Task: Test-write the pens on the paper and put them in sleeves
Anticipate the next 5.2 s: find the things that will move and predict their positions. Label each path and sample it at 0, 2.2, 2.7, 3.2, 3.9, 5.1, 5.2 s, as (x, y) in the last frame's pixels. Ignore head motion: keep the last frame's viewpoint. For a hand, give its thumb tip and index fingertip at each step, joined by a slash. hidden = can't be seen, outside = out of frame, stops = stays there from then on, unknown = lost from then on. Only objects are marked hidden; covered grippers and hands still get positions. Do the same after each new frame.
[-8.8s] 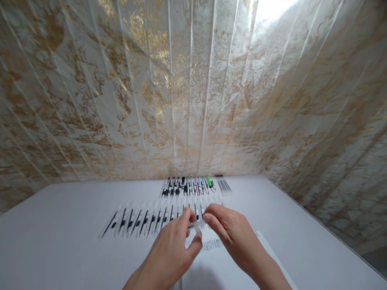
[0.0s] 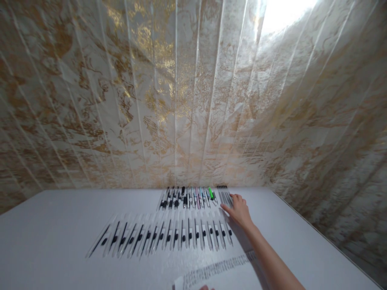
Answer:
frosted pen with black end cap: (162, 198) (162, 198) (162, 196) (166, 208) (196, 264) (180, 274) (179, 274)

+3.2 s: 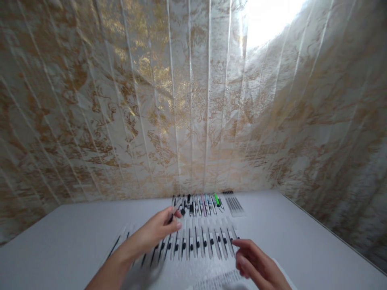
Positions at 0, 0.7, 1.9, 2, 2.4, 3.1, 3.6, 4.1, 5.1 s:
frosted pen with black end cap: (172, 217) (201, 271) (187, 281) (186, 281) (187, 282) (210, 262) (209, 270) (202, 268) (203, 266)
left hand: (181, 221)/(180, 219) outside/(212, 285) (197, 244)/(195, 255) (197, 245)/(197, 257) (196, 246)/(199, 258) (217, 269)/(218, 289) (215, 279)/outside (207, 274)/(206, 288) (208, 272)/(207, 285)

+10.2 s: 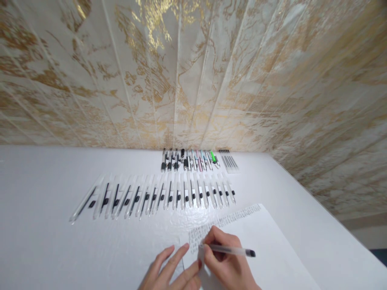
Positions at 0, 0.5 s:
frosted pen with black end cap: (229, 250) (236, 241)
right hand: (204, 247)/(207, 257) (208, 234)/(209, 240)

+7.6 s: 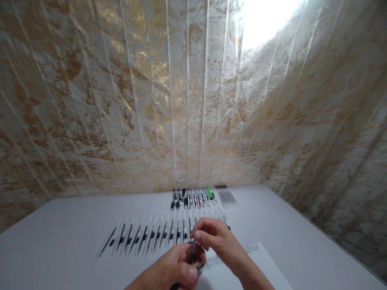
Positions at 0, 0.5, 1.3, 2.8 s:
clear pen with black grip: (192, 252) (215, 233) (202, 263) (169, 228)
left hand: (196, 277)/(203, 261) outside/(207, 281) (202, 288)/(208, 280) (145, 219)/(143, 219)
right hand: (191, 233)/(194, 240) (234, 201)/(234, 211) (211, 239)/(212, 241) (193, 228)/(191, 229)

